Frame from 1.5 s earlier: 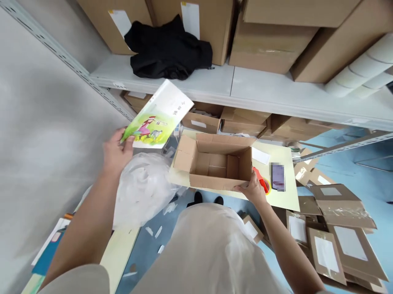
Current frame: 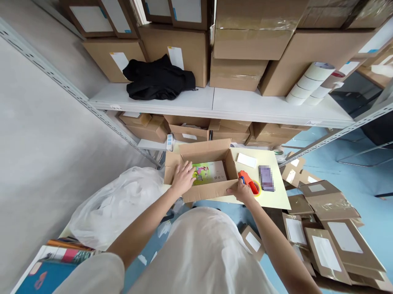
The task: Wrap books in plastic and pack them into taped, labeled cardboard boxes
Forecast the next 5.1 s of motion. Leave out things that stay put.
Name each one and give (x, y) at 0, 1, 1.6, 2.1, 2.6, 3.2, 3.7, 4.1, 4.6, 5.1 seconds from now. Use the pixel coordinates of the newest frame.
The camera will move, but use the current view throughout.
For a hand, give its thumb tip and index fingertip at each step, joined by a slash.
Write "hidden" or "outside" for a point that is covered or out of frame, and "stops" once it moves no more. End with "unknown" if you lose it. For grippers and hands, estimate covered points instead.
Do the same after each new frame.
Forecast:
green and white picture book: (208, 172) (190, 166) (190, 166) (190, 166) hidden hidden hidden hidden hidden hidden
orange and blue tape dispenser: (249, 183) (249, 183) (249, 183) (249, 183) (249, 183) (249, 183) (246, 176) (231, 159) (228, 161) (236, 162)
left hand: (194, 179)/(196, 169) (181, 182)/(184, 170) (177, 186)/(183, 162) (180, 171)/(185, 166) (180, 170)/(178, 159) (201, 186)/(200, 163) (205, 188)/(200, 165) (206, 190)/(200, 167) (206, 163)/(206, 161) (182, 161)/(183, 166)
right hand: (229, 190)/(237, 183) (228, 182)/(223, 175) (228, 189)/(229, 177) (224, 165)/(236, 149) (222, 168)/(223, 161) (238, 177)/(239, 173) (249, 177)/(250, 180) (235, 148)/(242, 157) (227, 152)/(235, 160) (232, 155)/(241, 162)

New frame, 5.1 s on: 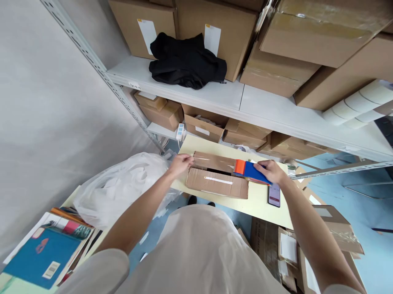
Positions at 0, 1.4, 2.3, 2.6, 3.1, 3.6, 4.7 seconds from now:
long brown cardboard box: (217, 175) (221, 173) (222, 172) (223, 173) (219, 173) hidden (216, 167)
orange and blue tape dispenser: (252, 171) (275, 176) (270, 181) (279, 189) (254, 187) (258, 192) (258, 193)
left hand: (196, 159)/(195, 164) (202, 190)/(211, 160) (246, 200)/(246, 174) (246, 201)/(247, 177) (256, 202)/(250, 181) unknown
right hand: (251, 165)/(259, 174) (265, 174)/(271, 182) (263, 178)/(266, 188) (269, 184)/(272, 191) (249, 184)/(251, 189) (252, 201)/(253, 193) (243, 180)/(243, 178)

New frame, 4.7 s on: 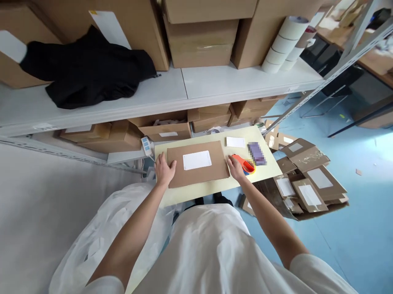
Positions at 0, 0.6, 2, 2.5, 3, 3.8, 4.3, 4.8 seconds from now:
orange and blue tape dispenser: (244, 164) (242, 163) (239, 184) (229, 189) (226, 176) (224, 150) (237, 196) (232, 171)
left hand: (175, 160)/(165, 153) (222, 180)/(226, 156) unknown
right hand: (228, 161)/(227, 158) (237, 171)/(239, 168) (234, 182)/(230, 185) (225, 186)/(220, 189) (226, 175)/(221, 177) (226, 154)/(222, 147) (239, 205)/(235, 186) (233, 181)/(231, 169)

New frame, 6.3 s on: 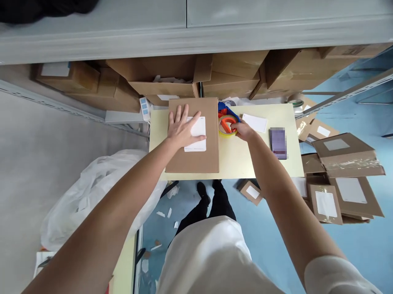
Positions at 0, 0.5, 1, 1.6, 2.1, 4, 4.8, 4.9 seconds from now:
long brown cardboard box: (193, 136) (193, 133) (191, 122) (189, 124) (190, 128) (191, 135) stops
orange and blue tape dispenser: hidden (226, 185) (236, 136) (237, 161) (240, 174) (372, 26) outside outside
left hand: (203, 139)/(197, 111) (204, 140)/(199, 110) (191, 139)/(177, 113) (198, 151)/(197, 117) (197, 155)/(199, 121) (207, 156)/(200, 126) (159, 150)/(146, 140) (155, 152)/(154, 146)

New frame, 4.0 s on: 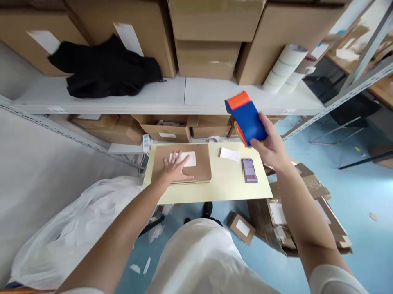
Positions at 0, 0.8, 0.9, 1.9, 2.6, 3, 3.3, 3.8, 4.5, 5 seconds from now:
long brown cardboard box: (182, 163) (182, 165) (182, 165) (192, 166) stops
orange and blue tape dispenser: (246, 119) (223, 90) stops
stack of white labels: (230, 154) (230, 154) (230, 154) (230, 154) (230, 154) (230, 156) (234, 149) (228, 146) (233, 148) (234, 150)
white shipping label: hidden hidden hidden hidden hidden hidden hidden hidden (225, 150) (227, 141)
left hand: (193, 179)/(189, 157) (157, 174)/(147, 167) (153, 176)/(151, 173) (167, 163)/(167, 161) (211, 157)/(211, 150) (226, 156)/(224, 154) (229, 150)/(225, 144) (226, 143)/(228, 137) (229, 145)/(227, 149) (226, 134)/(225, 137)
right hand: (249, 140)/(257, 115) (222, 145)/(224, 127) (217, 175)/(216, 155) (218, 164)/(219, 166) (230, 162)/(227, 156) (234, 167)/(229, 166) (234, 159)/(231, 157) (235, 149)/(233, 153) (236, 151)/(234, 155) (241, 152)/(242, 145)

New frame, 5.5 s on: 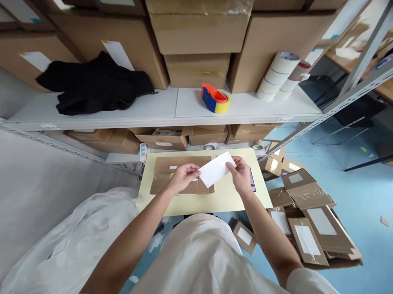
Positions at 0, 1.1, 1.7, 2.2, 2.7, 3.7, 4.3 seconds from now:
white shipping label: (216, 169) (166, 189) (161, 185) (191, 170) (203, 182) (196, 189) (184, 174)
left hand: (204, 172)/(201, 170) (166, 197)/(170, 199) (166, 191)/(169, 195) (155, 155)/(156, 158) unknown
right hand: (228, 163)/(230, 159) (170, 200)/(167, 198) (167, 193)/(169, 191) (203, 174)/(205, 181) (210, 187)/(212, 191) (210, 184)/(210, 186) (197, 173)/(198, 174)

